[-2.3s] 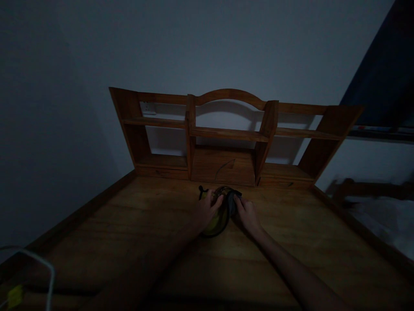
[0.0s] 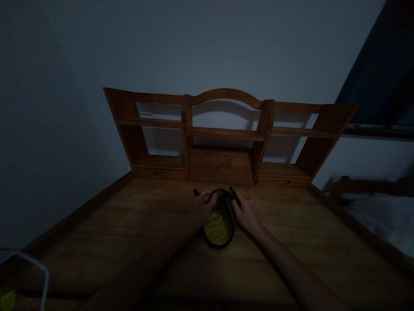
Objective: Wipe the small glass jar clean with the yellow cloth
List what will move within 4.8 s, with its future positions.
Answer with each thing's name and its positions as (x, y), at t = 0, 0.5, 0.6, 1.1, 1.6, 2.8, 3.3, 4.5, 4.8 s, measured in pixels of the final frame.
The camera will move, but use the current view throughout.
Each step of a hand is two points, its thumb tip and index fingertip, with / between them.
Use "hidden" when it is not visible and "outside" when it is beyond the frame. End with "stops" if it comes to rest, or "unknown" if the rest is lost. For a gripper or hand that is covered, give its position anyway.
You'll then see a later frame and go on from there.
left hand: (216, 195)/(215, 197) (218, 197)/(216, 196) (220, 199)/(217, 197) (221, 201)/(217, 198) (216, 195)/(215, 196) (216, 195)/(216, 199) (224, 202)/(221, 195) (212, 190)/(217, 191) (217, 193)/(215, 187)
right hand: (233, 200)/(229, 188) (228, 199)/(229, 192) (227, 199)/(229, 192) (228, 205)/(224, 192) (228, 198)/(224, 190) (229, 199)/(223, 195) (230, 200)/(226, 193) stops

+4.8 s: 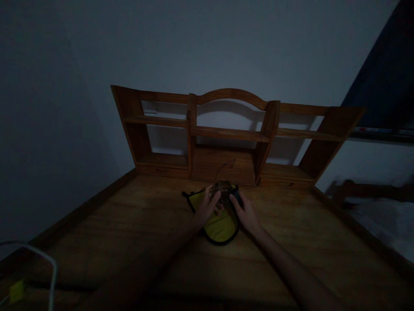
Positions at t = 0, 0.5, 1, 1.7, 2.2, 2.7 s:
small glass jar: (222, 193) (223, 192) (225, 194) (226, 201) (224, 211) (224, 213)
left hand: (220, 193)/(218, 187) (223, 195)/(221, 192) (228, 201)/(225, 192) (228, 203)/(225, 197) (226, 205)/(220, 210) (225, 202)/(221, 210)
right hand: (233, 197)/(230, 194) (232, 197)/(231, 192) (234, 197)/(233, 191) (235, 199)/(233, 191) (232, 206)/(224, 197) unknown

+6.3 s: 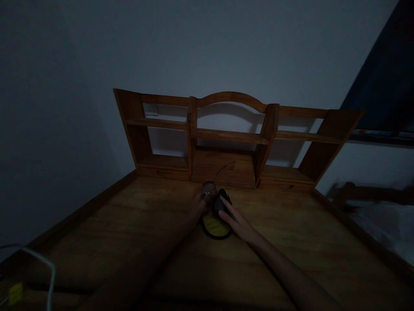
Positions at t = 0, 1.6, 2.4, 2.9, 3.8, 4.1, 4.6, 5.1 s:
small glass jar: (208, 193) (217, 198) (216, 199) (216, 200) (219, 200) stops
yellow cloth with dark trim: (216, 220) (227, 216) (218, 217) (218, 217) (219, 218) stops
right hand: (221, 213)/(221, 195) (239, 197)/(238, 191) (220, 224)/(212, 203) (222, 221)/(220, 214) (222, 218)/(218, 203) (222, 219)/(221, 205) (224, 219)/(220, 210) (229, 219)/(216, 210)

